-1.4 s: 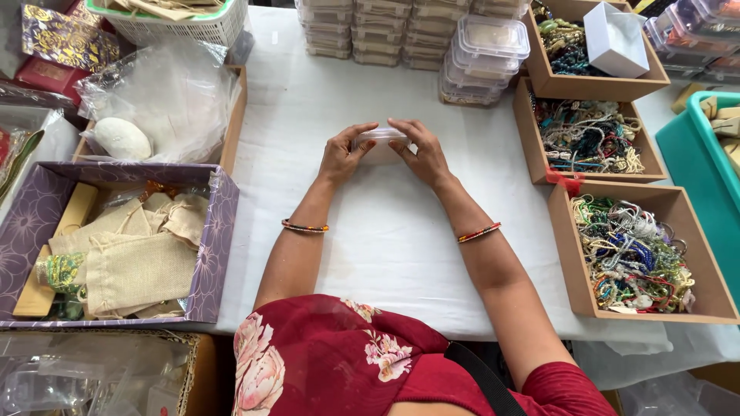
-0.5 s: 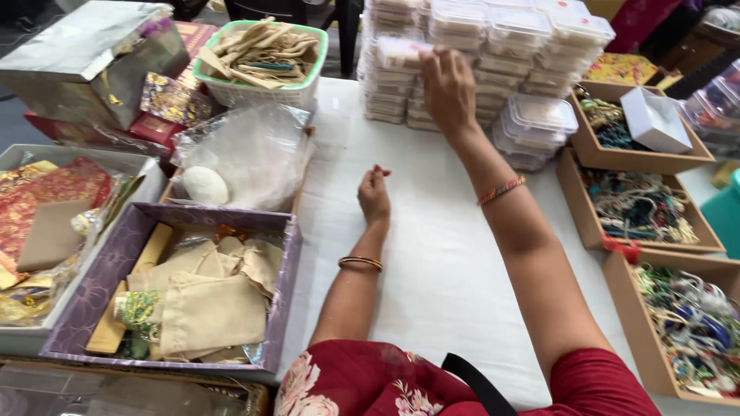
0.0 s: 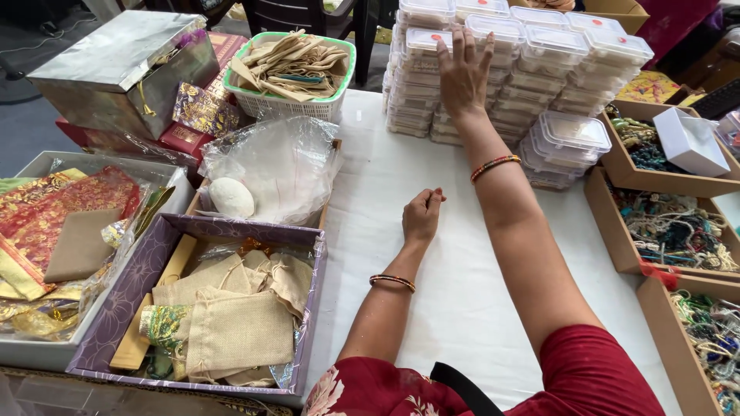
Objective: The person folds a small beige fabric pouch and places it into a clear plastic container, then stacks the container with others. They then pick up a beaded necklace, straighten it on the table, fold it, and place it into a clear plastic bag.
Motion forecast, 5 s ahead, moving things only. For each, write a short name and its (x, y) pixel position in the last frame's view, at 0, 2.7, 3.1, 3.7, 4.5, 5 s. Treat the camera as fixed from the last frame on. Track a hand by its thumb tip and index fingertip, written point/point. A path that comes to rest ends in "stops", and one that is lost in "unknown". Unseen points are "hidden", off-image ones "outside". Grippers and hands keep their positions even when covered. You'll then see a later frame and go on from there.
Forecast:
beige beaded necklace with pendant: hidden hidden (546, 198) (472, 220) (458, 264) (450, 256)
left hand: (438, 188)/(442, 201) (512, 231)/(490, 193) (479, 259)/(471, 216) (431, 275)/(413, 258) outside unknown

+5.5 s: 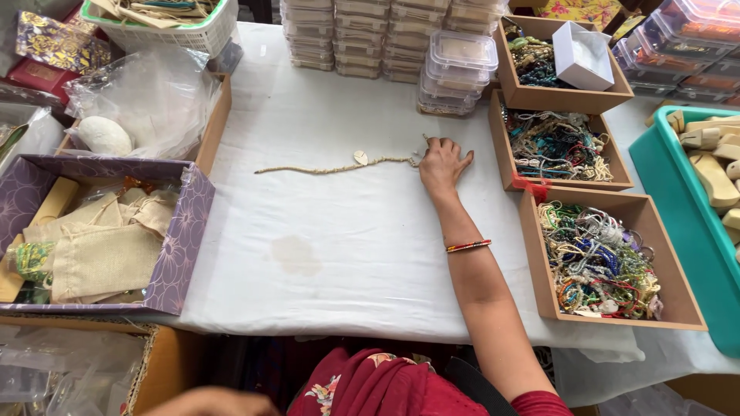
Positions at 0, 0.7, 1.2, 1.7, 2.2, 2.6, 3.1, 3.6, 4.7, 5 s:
beige beaded necklace with pendant: (360, 164) (355, 159) (349, 165) (365, 165) (366, 161) (371, 156) (363, 152) (378, 166) (336, 159) (354, 154)
left hand: outside (277, 147)/(255, 129) (288, 153)/(268, 133) (301, 153)/(280, 129) (307, 156)/(288, 132) (289, 164)/(283, 153) (266, 138)/(262, 139) (324, 170)/(305, 138) (245, 138)/(243, 142) (256, 137)/(253, 138)
right hand: (433, 153)/(431, 142) (419, 143)/(436, 125) (349, 166)/(354, 140) (403, 153)/(416, 129) (379, 165)/(385, 141) (453, 156)/(455, 147) (467, 140)/(472, 136) (394, 170)/(403, 146) (411, 166)/(410, 163) (438, 144)/(437, 141)

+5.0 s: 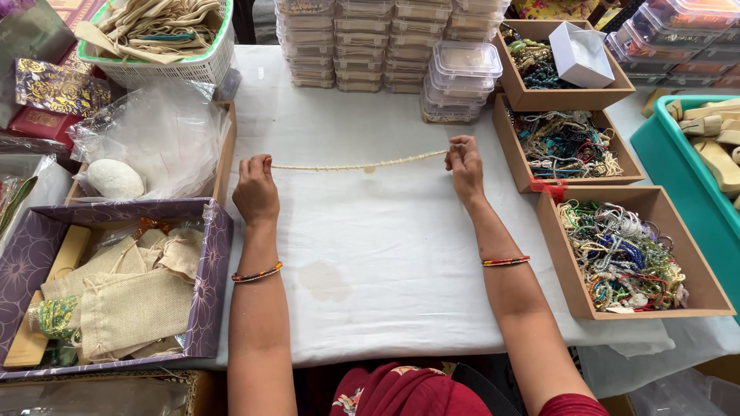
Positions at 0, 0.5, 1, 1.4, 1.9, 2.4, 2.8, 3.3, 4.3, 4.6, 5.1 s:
beige beaded necklace with pendant: (368, 166) (370, 178) (351, 165) (357, 180) (365, 158) (371, 170) (344, 169) (379, 168) (382, 162) (387, 165) (390, 172)
left hand: (268, 158)/(264, 160) (314, 176)/(290, 153) (265, 167)/(263, 165) (289, 175)/(274, 164) (277, 161)/(274, 163) (326, 178)/(308, 152) (339, 188)/(316, 155) (331, 181)/(318, 160) (311, 181)/(297, 178) (299, 160)/(289, 171) (319, 181)/(303, 187)
right hand: (448, 148)/(447, 145) (415, 172)/(424, 148) (441, 157)/(441, 157) (441, 154)/(454, 141) (450, 145)/(450, 145) (396, 173)/(406, 142) (350, 178)/(350, 154) (462, 153)/(467, 146) (454, 143)/(456, 139) (466, 138)/(467, 134) (417, 170)/(414, 164)

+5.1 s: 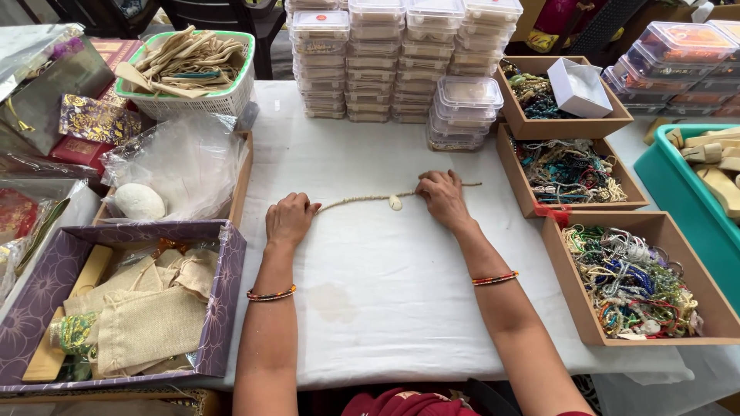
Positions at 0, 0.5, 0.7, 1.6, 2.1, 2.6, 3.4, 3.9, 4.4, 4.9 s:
beige beaded necklace with pendant: (392, 198) (386, 194) (383, 181) (380, 191) (374, 202) (372, 200) (364, 202) (363, 198) (394, 187) (402, 194)
left hand: (322, 207)/(307, 212) (306, 191)/(296, 197) (304, 189)/(295, 193) (345, 210)/(328, 195) (311, 197)/(281, 183) (361, 218)/(346, 185) (313, 198)/(282, 182) (305, 197)/(273, 184) (321, 203)/(321, 196) (311, 202)/(312, 203)
right hand: (419, 195)/(415, 190) (454, 175)/(455, 173) (462, 163)/(463, 162) (403, 200)/(405, 176) (406, 200)/(403, 197) (385, 217)/(382, 190) (384, 217)/(380, 192) (448, 184)/(449, 182) (451, 168)/(471, 146) (436, 184)/(446, 168)

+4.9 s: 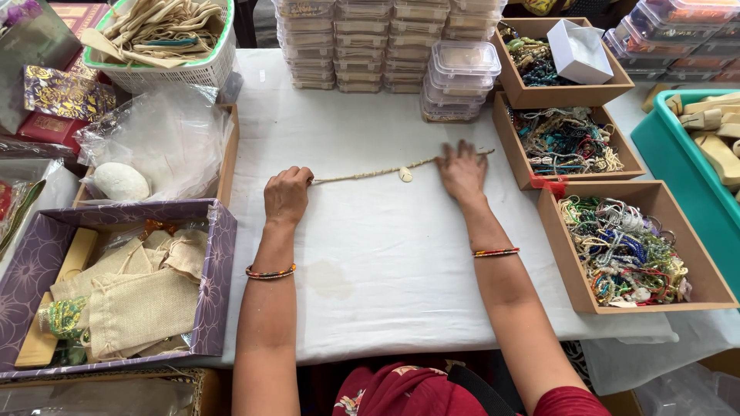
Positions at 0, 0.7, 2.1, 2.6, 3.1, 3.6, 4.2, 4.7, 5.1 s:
beige beaded necklace with pendant: (401, 170) (403, 167) (391, 170) (386, 157) (386, 171) (380, 169) (384, 168) (380, 160) (375, 158)
left hand: (307, 180)/(308, 180) (330, 186)/(309, 161) (294, 177)/(299, 177) (288, 168)/(288, 166) (295, 174)/(280, 174) (307, 187)/(300, 152) (311, 179)/(313, 176) (285, 161)/(283, 163) (273, 168)/(277, 169)
right hand: (435, 160)/(446, 143) (412, 168)/(419, 144) (420, 164)/(430, 146) (448, 142)/(453, 145) (458, 137)/(463, 130) (433, 158)/(441, 136) (418, 166)/(418, 157) (431, 148)/(442, 146) (430, 152)/(442, 148)

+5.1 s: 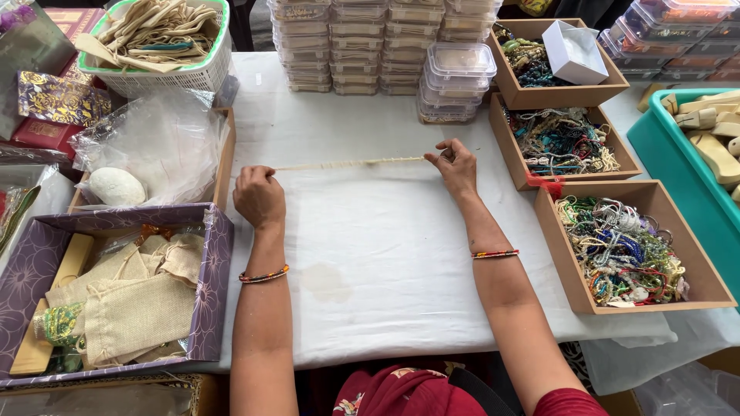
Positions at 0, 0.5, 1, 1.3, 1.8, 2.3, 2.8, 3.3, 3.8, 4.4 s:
beige beaded necklace with pendant: (370, 162) (374, 170) (374, 184) (349, 185) (412, 164) (414, 143) (376, 160) (378, 161) (370, 160) (382, 165)
left hand: (268, 173)/(272, 174) (283, 176)/(276, 180) (297, 169)/(294, 169) (303, 162)/(294, 165) (322, 173)/(316, 172) (347, 180)/(351, 191) (362, 188)/(364, 196) (332, 167)/(342, 177) (326, 155)/(319, 168) (338, 173)/(335, 169)
right hand: (425, 155)/(436, 151) (444, 139)/(456, 147) (370, 189)/(377, 154) (343, 197)/(335, 174) (417, 168)/(416, 157) (431, 120)/(436, 112) (389, 144)/(391, 139) (406, 142)/(411, 138) (398, 158)/(400, 154) (417, 155)/(419, 150)

